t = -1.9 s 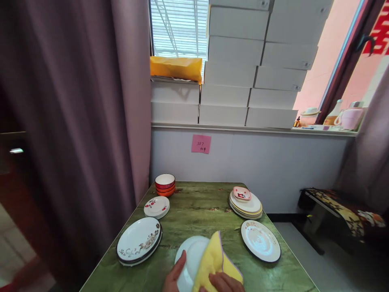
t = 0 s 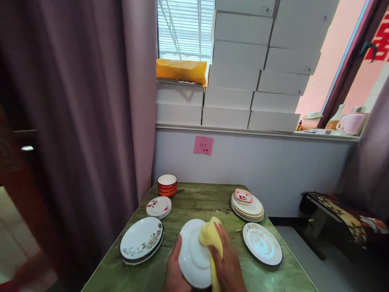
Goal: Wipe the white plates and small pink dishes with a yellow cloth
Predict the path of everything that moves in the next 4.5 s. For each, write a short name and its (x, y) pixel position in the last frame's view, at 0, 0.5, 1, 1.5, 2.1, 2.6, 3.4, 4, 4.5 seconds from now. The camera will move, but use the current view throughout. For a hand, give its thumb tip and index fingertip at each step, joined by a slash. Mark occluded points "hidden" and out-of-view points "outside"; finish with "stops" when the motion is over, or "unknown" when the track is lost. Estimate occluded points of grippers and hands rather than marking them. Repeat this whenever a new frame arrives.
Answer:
white floral plate with dark rim: (198, 253) (202, 265) (205, 257) (206, 267) (218, 269) (208, 282) (200, 274) (208, 254) (218, 260)
yellow cloth: (213, 242) (208, 243) (236, 258) (233, 267) (242, 265) (227, 253) (221, 259) (225, 268) (238, 262)
left hand: (186, 234)/(202, 229) (194, 244)/(210, 237) (203, 276)/(224, 262) outside (207, 265)/(206, 252) (198, 262)/(202, 265) (194, 246)/(193, 249) (191, 256)/(191, 256) unknown
right hand: (211, 247)/(214, 226) (207, 250)/(210, 230) (244, 245)/(220, 242) (224, 266)/(219, 265) (232, 265)/(228, 255) (226, 269)/(230, 232) (224, 244)/(221, 230) (232, 259)/(208, 255) (230, 262)/(228, 254)

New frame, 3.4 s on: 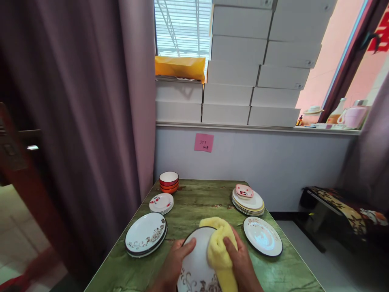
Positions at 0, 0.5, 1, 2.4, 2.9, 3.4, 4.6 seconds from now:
white floral plate with dark rim: (202, 264) (209, 246) (219, 251) (203, 282) (203, 275) (210, 276) (198, 282)
yellow cloth: (222, 250) (226, 258) (239, 253) (207, 261) (207, 262) (201, 255) (206, 268)
left hand: (196, 237)/(195, 241) (193, 247)/(194, 248) unknown
right hand: (225, 236)/(222, 223) (233, 249)/(210, 247) (231, 253)/(229, 246) (213, 260)/(216, 241) outside/(204, 259) (194, 282)/(194, 251) outside/(201, 251)

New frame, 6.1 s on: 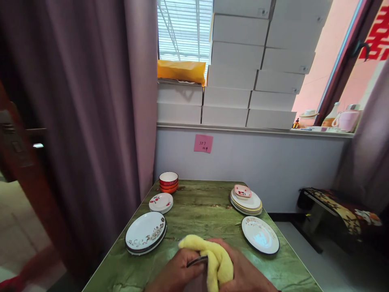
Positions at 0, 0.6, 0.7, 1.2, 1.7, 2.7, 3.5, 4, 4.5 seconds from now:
white floral plate with dark rim: (199, 275) (208, 248) (210, 245) (205, 247) (207, 256) (206, 258) (206, 264) (208, 259) (207, 265)
yellow cloth: (212, 257) (225, 257) (225, 260) (223, 256) (216, 243) (207, 228) (203, 233) (202, 265) (209, 251)
left hand: (211, 262)/(209, 277) (199, 227)/(198, 230) (198, 231)/(200, 232) (190, 241)/(203, 238) (192, 245)/(209, 240) (191, 248)/(205, 240) (191, 249)/(204, 242) (195, 251)/(210, 250) (194, 249)/(208, 245)
right hand: outside/(205, 244) (222, 246)/(216, 242) (222, 248)/(215, 245) (222, 247)/(226, 241) (226, 244)/(238, 227) (208, 243)/(205, 228) (211, 249)/(201, 232) (207, 291)/(201, 263) (205, 275)/(209, 256)

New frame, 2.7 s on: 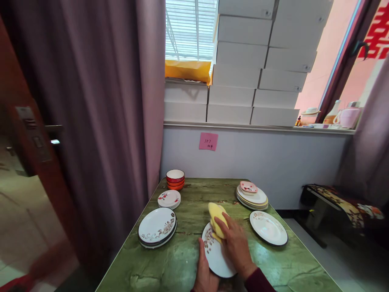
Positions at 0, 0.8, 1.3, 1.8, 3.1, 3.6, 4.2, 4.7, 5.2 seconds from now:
white floral plate with dark rim: (219, 249) (219, 254) (222, 248) (221, 255) (203, 260) outside (224, 237) (233, 257) outside
yellow cloth: (218, 221) (214, 225) (217, 255) (223, 241) (259, 227) (223, 259) (240, 258) (255, 256) (239, 257)
left hand: (203, 240)/(217, 232) (204, 240)/(216, 233) (208, 242)/(223, 241) (206, 240)/(220, 236) (196, 247)/(196, 243) (232, 278)/(224, 252) (210, 232)/(213, 228) (223, 251)/(224, 245) (228, 256)/(229, 262)
right hand: (220, 234)/(216, 220) (223, 240)/(213, 224) (223, 278)/(215, 252) (220, 263)/(222, 246) (267, 232)/(269, 218) (229, 269)/(233, 242) (241, 245)/(221, 239) (251, 251)/(243, 243) (244, 262)/(237, 253)

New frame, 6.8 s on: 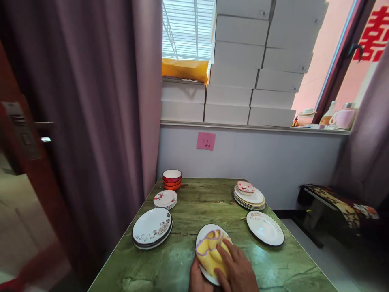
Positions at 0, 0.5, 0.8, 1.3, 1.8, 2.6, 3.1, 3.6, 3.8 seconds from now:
white floral plate with dark rim: (215, 256) (216, 261) (213, 254) (223, 285) (217, 280) (219, 262) (218, 258) (220, 274) (214, 261)
yellow cloth: (212, 252) (212, 230) (227, 252) (224, 258) (232, 259) (221, 251) (213, 265) (218, 251) (221, 260)
right hand: (218, 268)/(216, 248) (223, 242)/(217, 227) (237, 258)/(236, 249) (241, 254)/(233, 245) (232, 261)/(226, 245) (233, 256)/(232, 245) (221, 291)/(209, 258) (226, 261)/(218, 240) (232, 274)/(223, 253)

